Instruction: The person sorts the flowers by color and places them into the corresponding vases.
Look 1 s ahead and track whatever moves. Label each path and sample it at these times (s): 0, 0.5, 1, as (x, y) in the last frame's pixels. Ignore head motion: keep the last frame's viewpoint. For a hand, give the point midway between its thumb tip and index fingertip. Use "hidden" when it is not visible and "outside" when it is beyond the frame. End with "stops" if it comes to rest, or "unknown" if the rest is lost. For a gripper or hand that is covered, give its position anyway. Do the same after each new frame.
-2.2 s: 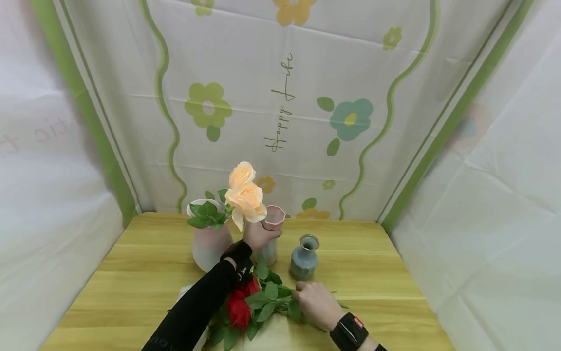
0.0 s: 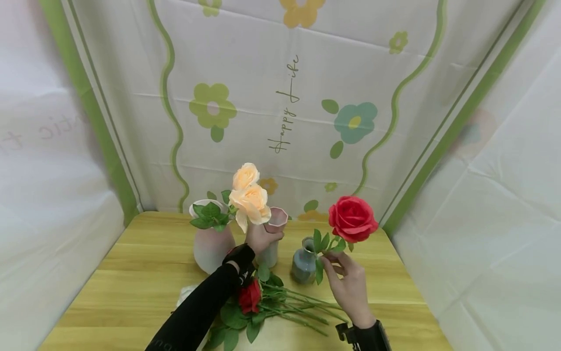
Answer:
red rose: (352, 221) (377, 219) hidden

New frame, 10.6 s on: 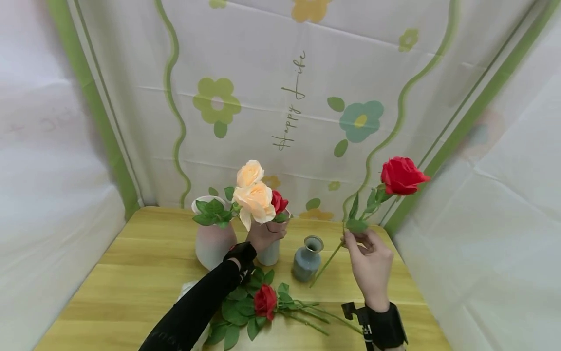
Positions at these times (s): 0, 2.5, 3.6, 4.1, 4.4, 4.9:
red rose: (401, 178) (319, 158) (292, 185) stops
right hand: (350, 234) (292, 206) (296, 256) (305, 301) (310, 306) (306, 309)

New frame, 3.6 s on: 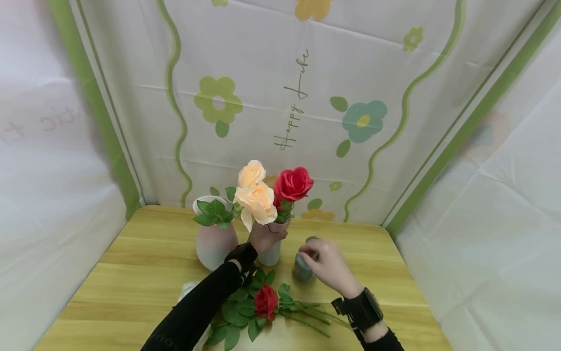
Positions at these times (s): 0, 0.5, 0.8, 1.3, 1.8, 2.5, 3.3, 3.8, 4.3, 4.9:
red rose: (266, 302) (266, 302) (266, 302) (266, 302) (266, 300) (268, 305) (274, 301) (277, 291) (289, 265) (332, 238)
left hand: (275, 212) (286, 232) (287, 235) (285, 224) (285, 227) (281, 221) (283, 229) (281, 231) unknown
right hand: (298, 258) (306, 302) (311, 307) (308, 311) (302, 308) (309, 308) (318, 305) (317, 298) (321, 283) (336, 266)

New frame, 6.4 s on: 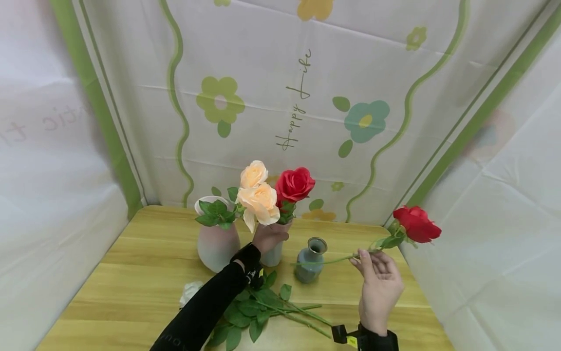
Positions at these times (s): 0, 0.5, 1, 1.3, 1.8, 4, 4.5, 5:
red rose: (415, 225) (434, 222) (405, 196) (363, 190) (325, 190) (300, 224) (311, 224) (311, 224)
right hand: (367, 253) (373, 239) (353, 220) (334, 208) (321, 202) (296, 225) (308, 245) (313, 274)

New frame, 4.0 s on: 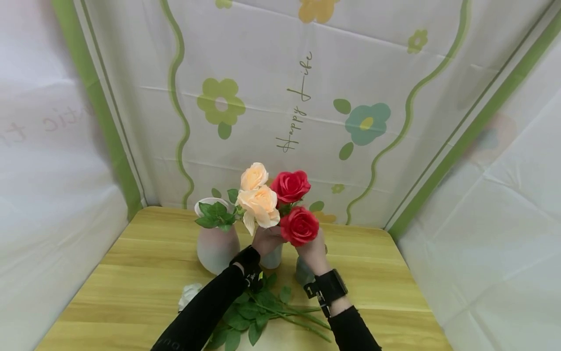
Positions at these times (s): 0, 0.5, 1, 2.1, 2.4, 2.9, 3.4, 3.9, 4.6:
white rose: hidden hidden hidden (239, 272) (239, 272) (242, 274) (247, 279) (257, 291) (272, 309)
left hand: (279, 221) (279, 224) (285, 228) (307, 267) (312, 263) (319, 262) (319, 267) stops
right hand: (296, 227) (308, 248) (312, 276) (296, 318) (292, 315) (294, 316) (305, 317) (317, 315) (337, 310)

